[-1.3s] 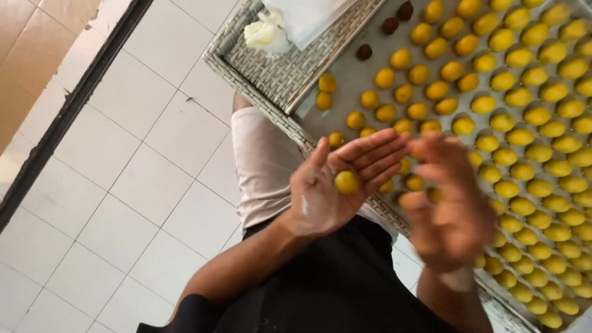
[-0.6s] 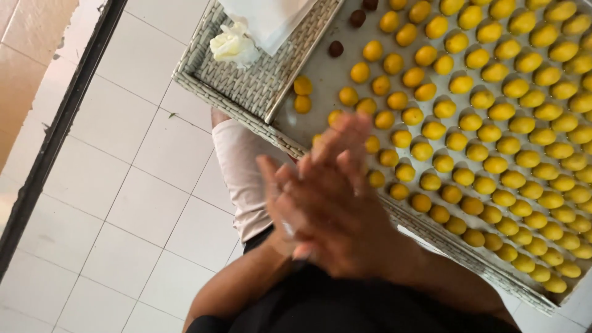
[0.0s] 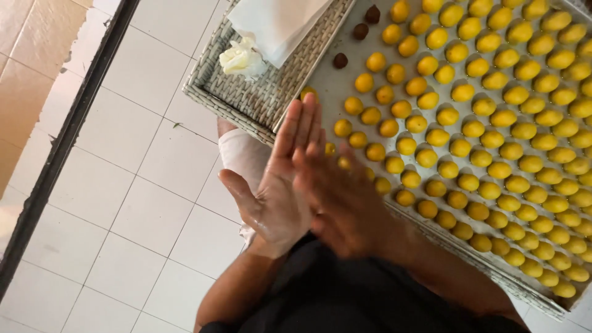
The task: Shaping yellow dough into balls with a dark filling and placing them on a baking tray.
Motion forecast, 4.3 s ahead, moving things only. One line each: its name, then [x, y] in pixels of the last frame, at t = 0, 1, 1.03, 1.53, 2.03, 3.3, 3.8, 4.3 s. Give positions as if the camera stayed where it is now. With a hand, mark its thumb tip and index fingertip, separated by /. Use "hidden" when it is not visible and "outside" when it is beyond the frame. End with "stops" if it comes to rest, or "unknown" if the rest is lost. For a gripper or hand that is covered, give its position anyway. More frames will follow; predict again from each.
left hand: [232, 182]/[276, 105] [288, 311]/[306, 150] [280, 304]/[291, 150] [309, 293]/[310, 162] [271, 252]/[279, 145] [281, 196]/[273, 171] [248, 171]/[310, 120] [262, 166]/[325, 137]
right hand: [308, 220]/[295, 172] [338, 241]/[328, 193] [334, 254]/[324, 211] [335, 259]/[337, 213] [308, 263]/[290, 223] [293, 208]/[284, 156] [284, 236]/[274, 181] [306, 214]/[301, 159]

